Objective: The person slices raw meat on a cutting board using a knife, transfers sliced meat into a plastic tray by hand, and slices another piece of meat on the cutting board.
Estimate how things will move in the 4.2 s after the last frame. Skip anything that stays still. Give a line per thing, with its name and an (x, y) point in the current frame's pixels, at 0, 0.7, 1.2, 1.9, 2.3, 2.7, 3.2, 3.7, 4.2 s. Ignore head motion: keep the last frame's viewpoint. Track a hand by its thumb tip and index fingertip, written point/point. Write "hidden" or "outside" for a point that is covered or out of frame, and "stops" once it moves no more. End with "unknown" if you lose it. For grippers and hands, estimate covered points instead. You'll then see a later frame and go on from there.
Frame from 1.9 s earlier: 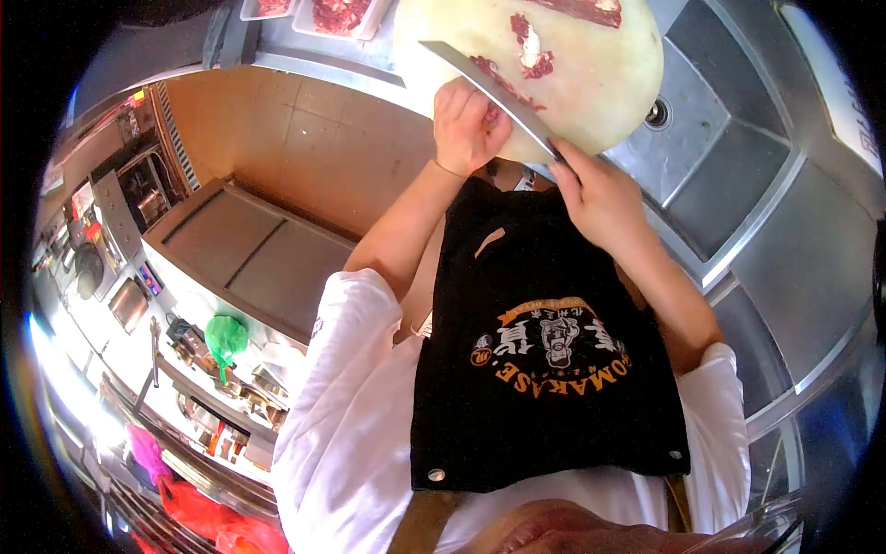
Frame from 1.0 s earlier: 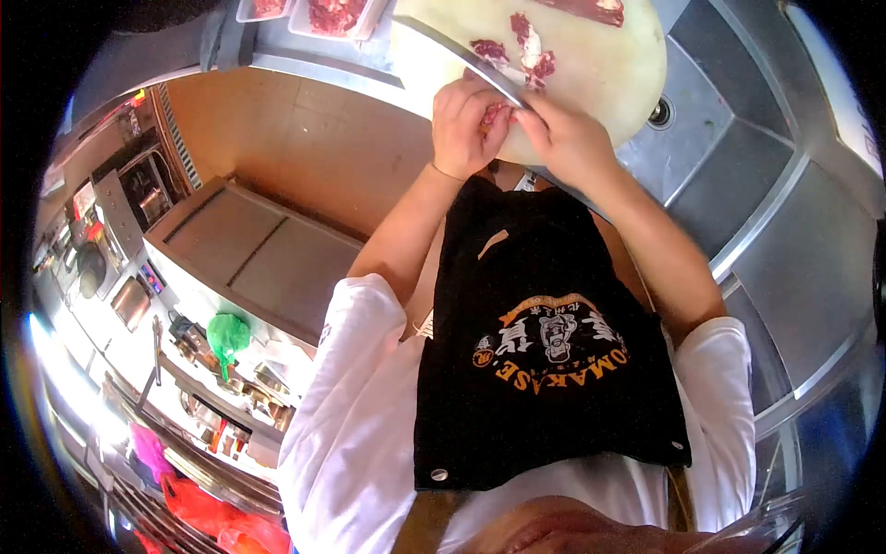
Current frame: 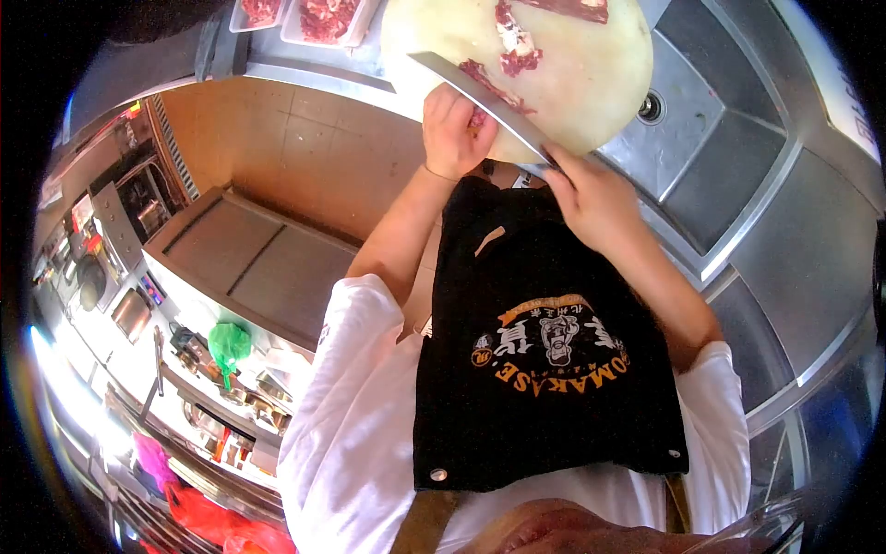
steel cleaver with black handle: (485, 100) (446, 57) (509, 110) (486, 99) (474, 82) (528, 98) (489, 109) (474, 92) (505, 101)
right hand: (552, 177)/(549, 150) (511, 113)/(500, 87) (577, 187)/(573, 157) (550, 169)/(548, 136) (539, 143)/(535, 115) (585, 157)/(582, 137) (556, 182)/(555, 153) (544, 162)/(541, 132) (563, 162)/(560, 137)

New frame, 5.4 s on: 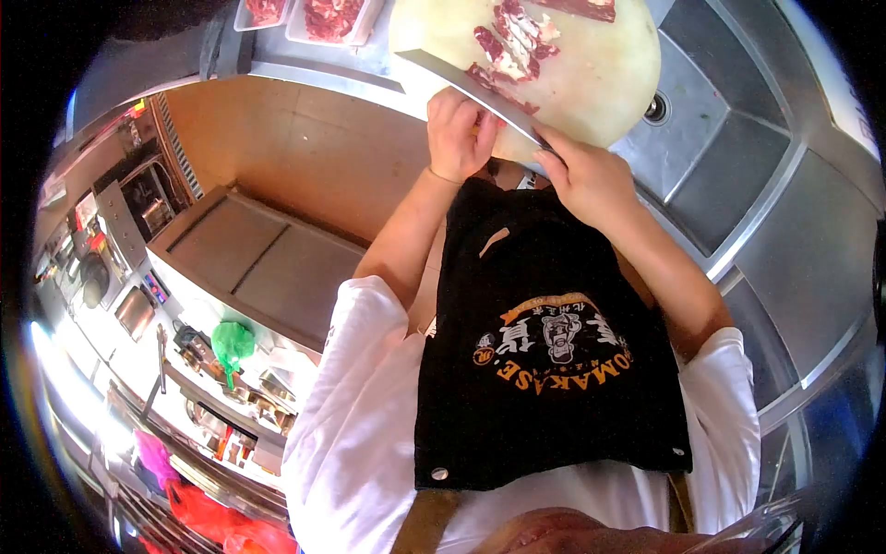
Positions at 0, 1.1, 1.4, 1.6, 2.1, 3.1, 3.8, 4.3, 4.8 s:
steel cleaver with black handle: (471, 89) (517, 130) (494, 108) (484, 97) (436, 55) (472, 90) (530, 105) (497, 109) (447, 65)
small chunk of raw meat: (491, 97) (490, 97) (492, 97) (492, 97) (479, 111) (488, 103) (495, 108) (492, 104) (484, 116)
right hand: (543, 158)/(541, 130) (584, 204)/(584, 171) (559, 179)/(557, 153) (551, 162)/(549, 141) (496, 111)/(496, 93) (540, 155)/(537, 133) (591, 162)/(587, 148) (563, 177)/(557, 152) (497, 106)/(495, 91)

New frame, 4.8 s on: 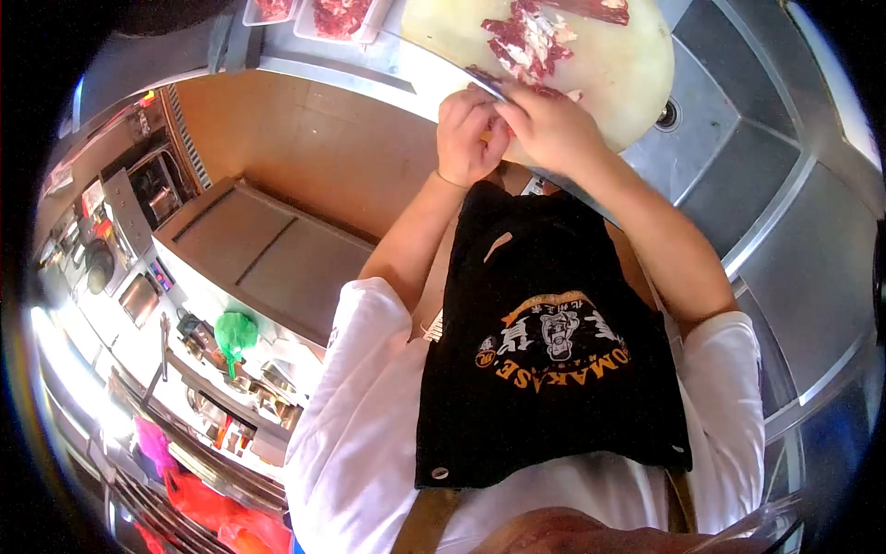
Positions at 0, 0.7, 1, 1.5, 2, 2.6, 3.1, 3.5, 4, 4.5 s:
steel cleaver with black handle: (454, 65) (635, 80) (631, 120) (650, 108) (643, 111) (632, 123) (628, 170) (622, 125) (616, 143) (607, 184)
small chunk of raw meat: (490, 118) (502, 114) (484, 100) stops
left hand: (502, 121)/(502, 111) (519, 88)/(508, 84) (582, 87)/(577, 79) (616, 89)/(609, 60) (614, 121)/(621, 79) (625, 133)/(619, 78) (615, 154)/(598, 100) (593, 139)/(599, 92) (600, 159)/(597, 101) (586, 140)/(588, 100)
right hand: (503, 108)/(502, 93) (662, 151)/(640, 171) (648, 178)/(633, 183) (654, 161)/(671, 123) (639, 165)/(663, 123) (625, 171)/(657, 134) (641, 221)/(658, 179) (620, 180)/(646, 142) (608, 187)/(641, 152) (610, 236)/(634, 195)

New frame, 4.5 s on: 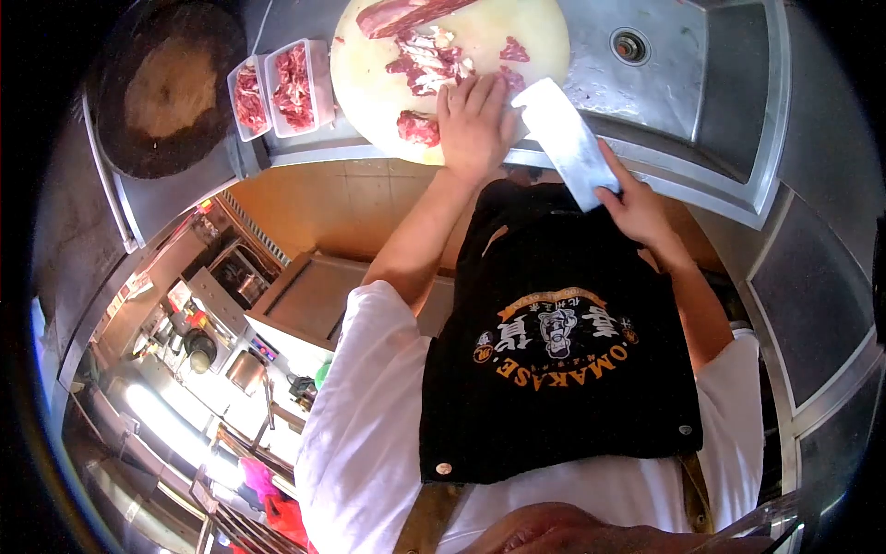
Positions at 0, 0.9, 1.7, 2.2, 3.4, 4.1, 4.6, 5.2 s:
steel cleaver with black handle: (569, 143) (540, 105) (526, 67) (477, 118) (485, 73) (425, 123) (395, 128) (407, 118)
pile of raw meat slices: (431, 61) (431, 61) (456, 69) (396, 66) (273, 88) (282, 114) stops
left hand: (518, 113)/(497, 78) (523, 126)/(506, 79) (461, 44)/(429, 39) (436, 60)/(391, 52) (312, 98)/(297, 85) (429, 138)/(416, 129) (432, 138)/(419, 125) (434, 140)/(415, 132)
right hand: (598, 192)/(603, 140) (556, 159)/(574, 109) (557, 120)/(563, 65) (490, 142)/(473, 80) (530, 125)/(528, 80) (496, 149)/(487, 126) (467, 156)/(457, 136) (464, 138)/(461, 127)

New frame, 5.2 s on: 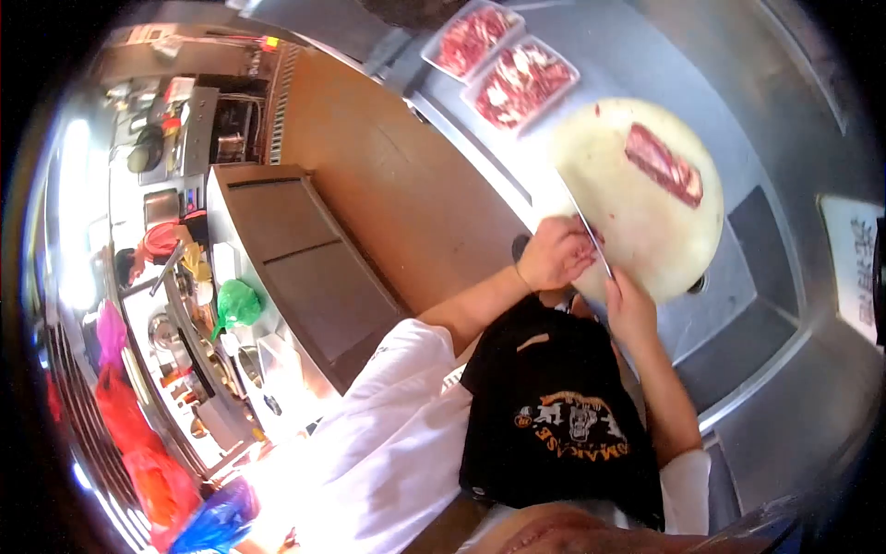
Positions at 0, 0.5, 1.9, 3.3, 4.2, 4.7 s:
steel cleaver with black handle: (583, 222) (618, 243) (613, 271) (600, 249) (609, 264) (611, 228)
right hand: (607, 280)/(606, 267) (644, 311)/(649, 291) (638, 342)/(644, 319) (629, 321)/(634, 298) (634, 333)/(639, 315) (633, 284)/(635, 266)

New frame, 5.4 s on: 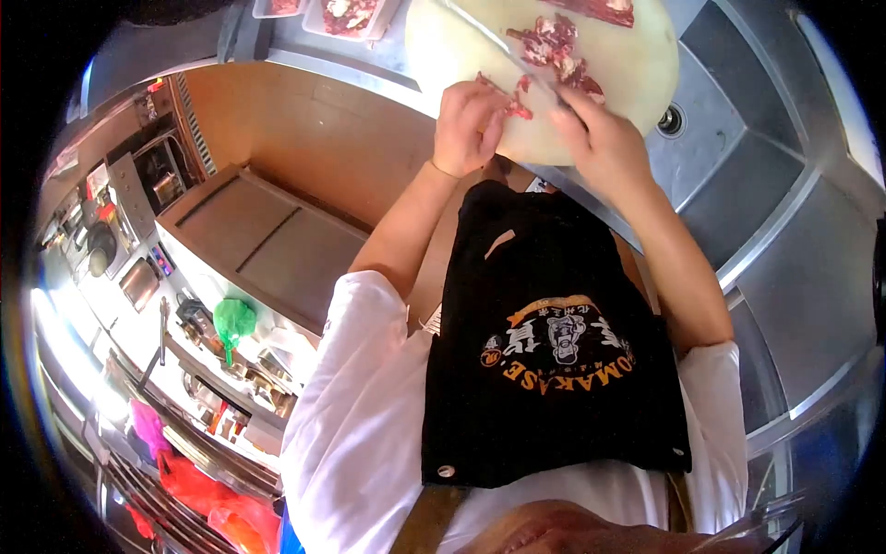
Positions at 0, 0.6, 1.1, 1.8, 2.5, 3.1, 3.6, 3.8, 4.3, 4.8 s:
steel cleaver with black handle: (501, 44) (471, 39) (511, 109) (495, 51) (513, 109) (518, 112) (496, 57) (513, 110) (478, 49) (499, 102)
small chunk of raw meat: (505, 100) (500, 99) (506, 104) (498, 98) (493, 100) (496, 96) (492, 95) (495, 98) (487, 95) (479, 93)
pile of raw meat slices: (556, 55) (551, 57) (551, 57) (546, 57) (548, 61) (548, 61) (540, 57) stops
right hand: (553, 114)/(552, 91) (507, 82)/(506, 68) (575, 188)/(574, 160) (551, 117)/(548, 91) (564, 169)/(561, 142) (583, 190)/(580, 160) (546, 118)/(547, 95) (579, 182)/(579, 153) (515, 89)/(514, 69) (564, 170)/(561, 142)

